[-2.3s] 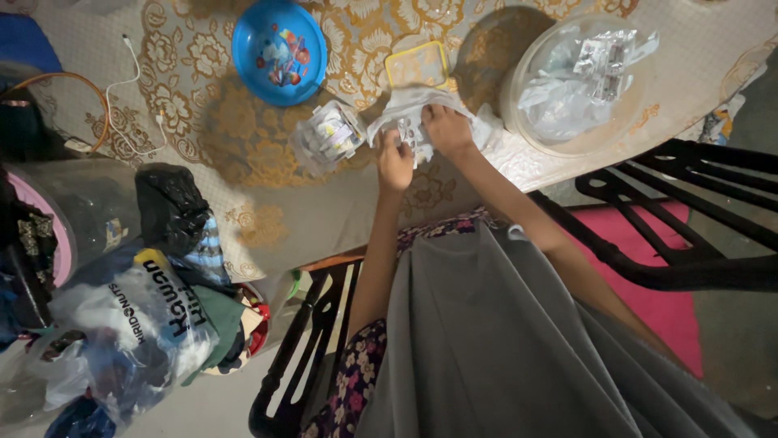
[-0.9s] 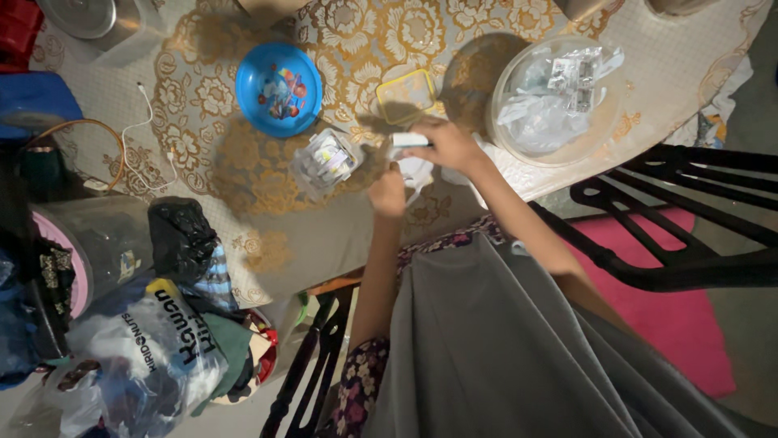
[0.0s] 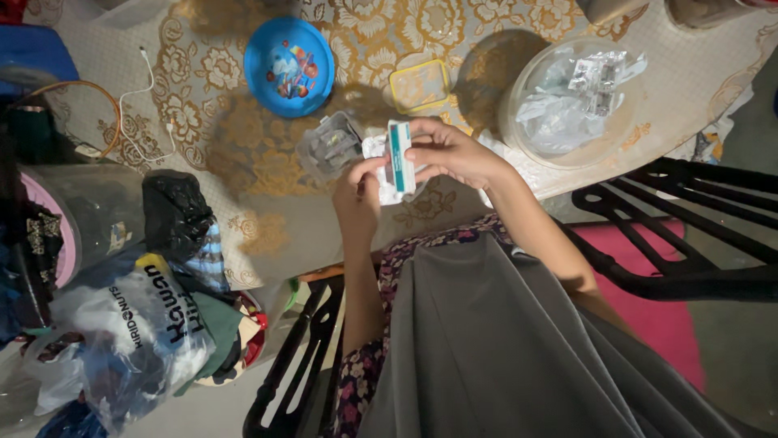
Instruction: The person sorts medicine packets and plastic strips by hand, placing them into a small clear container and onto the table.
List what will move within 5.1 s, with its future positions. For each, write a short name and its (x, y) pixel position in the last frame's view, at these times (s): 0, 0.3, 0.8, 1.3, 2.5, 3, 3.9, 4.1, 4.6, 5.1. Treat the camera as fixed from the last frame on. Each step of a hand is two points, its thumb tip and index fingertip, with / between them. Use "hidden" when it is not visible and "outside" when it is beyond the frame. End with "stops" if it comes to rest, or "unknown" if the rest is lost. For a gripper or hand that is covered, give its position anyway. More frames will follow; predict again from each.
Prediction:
small white plastic bag: (378, 148) (378, 148) (378, 148) (378, 148) (422, 136) (415, 141) (404, 136) (409, 141) (411, 169) (420, 180)
left hand: (372, 172)/(380, 161) (395, 169)/(389, 160) (379, 165)/(380, 165) (369, 165)/(380, 160) (402, 152)/(396, 139) (374, 161)/(374, 153) (373, 161)/(373, 157) (367, 158)/(379, 147) (391, 130)/(402, 132) (412, 137)/(410, 136)
right hand: (410, 152)/(399, 141) (419, 144)/(398, 124) (418, 145)/(421, 124) (421, 141)/(436, 139) (439, 150)/(439, 144) (452, 140)/(455, 137) (424, 139)/(429, 130) (437, 122)/(436, 109) (411, 153)/(400, 132) (417, 155)/(427, 146)

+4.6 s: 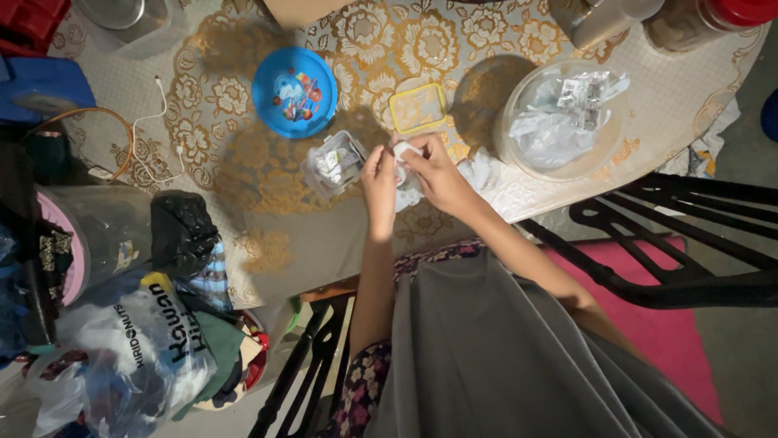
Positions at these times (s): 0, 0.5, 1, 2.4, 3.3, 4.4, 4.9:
small white plastic bag: (407, 183) (416, 192) (416, 175) (389, 129) (329, 166) (335, 162) (331, 151)
left hand: (388, 148)/(398, 149) (407, 154)/(406, 154) (403, 172)/(410, 166) (350, 167)/(344, 161) (333, 180)/(333, 171) (340, 183)/(342, 183) (389, 164)/(385, 146)
right hand: (407, 168)/(396, 148) (413, 170)/(422, 161) (422, 159)/(424, 145) (433, 120)/(434, 120) (350, 166)/(339, 159) (360, 172)/(362, 173) (412, 138)/(406, 128)

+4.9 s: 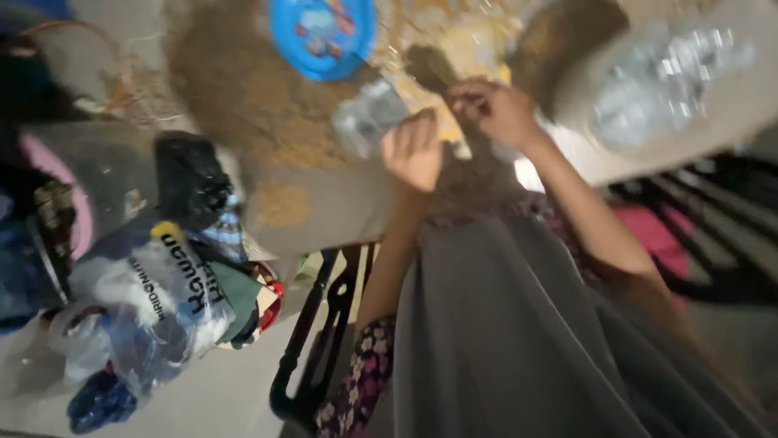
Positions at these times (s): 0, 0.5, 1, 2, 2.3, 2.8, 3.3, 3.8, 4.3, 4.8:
small white plastic bag: (535, 152) (508, 161) (490, 167) (486, 130) (485, 144) (455, 131) (452, 123) (436, 123) (479, 120) (490, 119)
red and silver blister pack: hidden hidden hidden hidden hidden hidden hidden (487, 130) (486, 126) (478, 146)
left hand: (433, 138)/(432, 117) (491, 178)/(491, 156) (470, 163)/(470, 151) (451, 132)/(438, 125) (460, 139)/(459, 114) (419, 127)/(418, 124) (407, 127)/(406, 115) (395, 124)/(401, 109) (474, 133)/(456, 100) (448, 132)/(457, 104)
right hand: (462, 108)/(456, 94) (529, 162)/(523, 145) (528, 150)/(527, 135) (522, 111)/(520, 109) (505, 118)/(498, 108) (516, 137)/(532, 108) (471, 154)/(479, 129) (506, 126)/(495, 125) (504, 128)/(506, 126) (497, 175)/(508, 183)

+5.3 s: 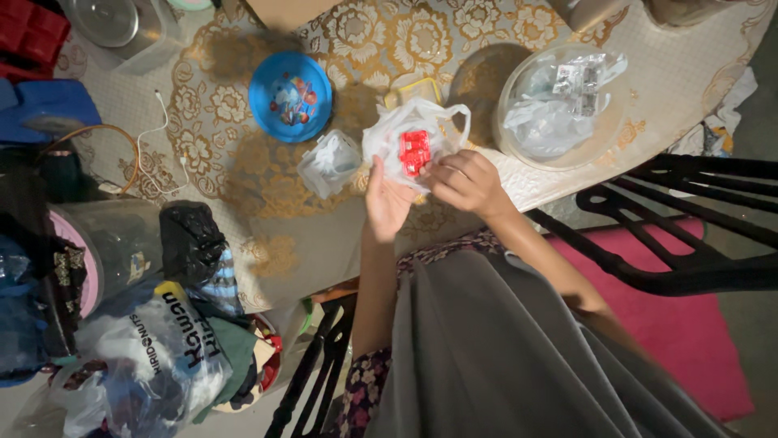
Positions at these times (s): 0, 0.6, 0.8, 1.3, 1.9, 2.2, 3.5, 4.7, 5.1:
small white plastic bag: (411, 137) (415, 147) (425, 157) (420, 164) (418, 177) (429, 185) (423, 174) (419, 151) (334, 180)
red and silver blister pack: (415, 152) (405, 154) (418, 172) hidden hidden hidden hidden hidden hidden
left hand: (378, 161)/(395, 137) (405, 162)/(394, 148) (407, 167)/(386, 164) (404, 172)/(393, 149) (381, 169)/(385, 147) (395, 155)/(401, 138) (426, 167)/(431, 152) (376, 175)/(376, 168) (296, 203)/(289, 199)
right hand: (432, 175)/(433, 177) (458, 139)/(450, 138) (452, 139)/(445, 133) (432, 166)/(430, 129) (431, 172)/(423, 152) (446, 167)/(441, 174) (436, 165)/(432, 142) (454, 134)/(452, 136) (355, 187)/(365, 174)

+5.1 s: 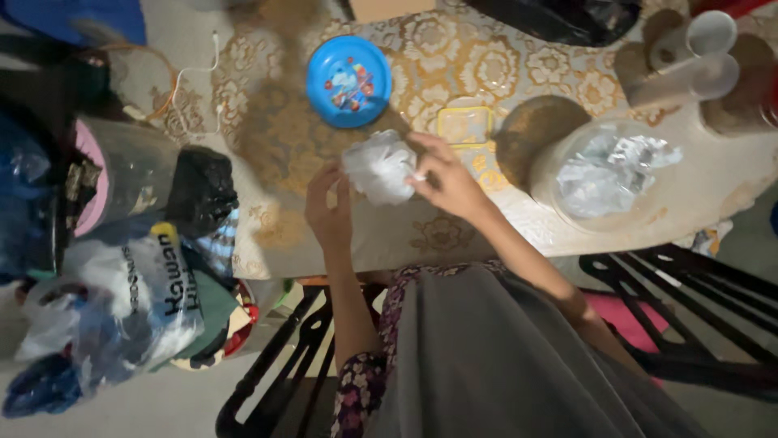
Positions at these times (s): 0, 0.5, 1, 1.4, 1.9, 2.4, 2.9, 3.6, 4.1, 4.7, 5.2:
small white plastic bag: (384, 167) (364, 151) (374, 159) (383, 150) (384, 169) (384, 169) (384, 169) hidden hidden hidden hidden
clear lid with yellow rim: (464, 125) (464, 125) (464, 125) (464, 125) (469, 132) (477, 136) (385, 145) (381, 148) (384, 143) (412, 155) (419, 159)
small clear container: (368, 169) (368, 169) (368, 169) (368, 169) (368, 169) (368, 169) (368, 169) (381, 156) (382, 150) (412, 164) (420, 167)
left hand: (344, 177)/(338, 172) (366, 168)/(367, 167) (375, 173)/(376, 172) (385, 178)/(380, 164) (475, 143)/(455, 120) (462, 131)/(444, 116) (346, 163)/(347, 149) (370, 160)/(347, 146) (373, 159)/(349, 150) (417, 176)/(382, 138) (426, 187)/(410, 134)
right hand: (408, 180)/(423, 172) (384, 150)/(382, 147) (394, 168)/(401, 175) (396, 166)/(391, 160) (490, 139)/(509, 118) (490, 134)/(500, 123) (425, 149)/(415, 142) (397, 162)/(416, 142) (386, 170)/(420, 130) (422, 186)/(446, 115) (430, 180)/(416, 131)

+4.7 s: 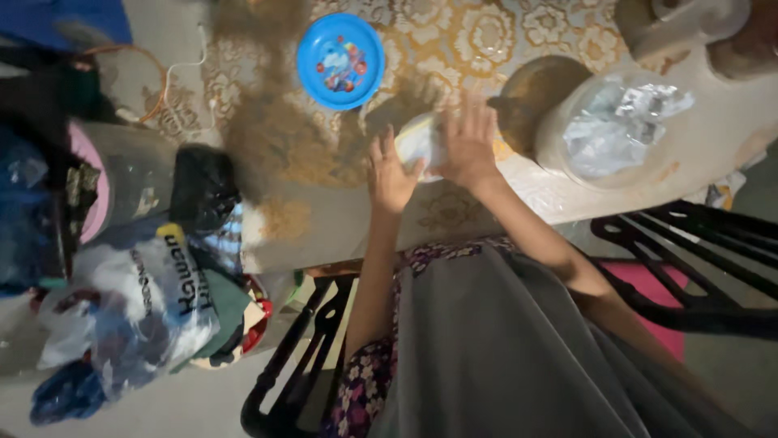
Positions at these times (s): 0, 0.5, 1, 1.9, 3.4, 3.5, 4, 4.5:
left hand: (426, 164)/(389, 128) (436, 174)/(417, 121) (444, 180)/(417, 117) (416, 162)/(391, 145) (449, 176)/(416, 121) (447, 186)/(415, 126) (443, 176)/(416, 128) (433, 165)/(391, 148)
right hand: (432, 174)/(453, 99) (440, 167)/(422, 118) (441, 179)/(425, 117) (429, 148)/(461, 124) (440, 182)/(430, 131) (440, 182)/(432, 134) (452, 171)/(433, 144) (462, 166)/(453, 133)

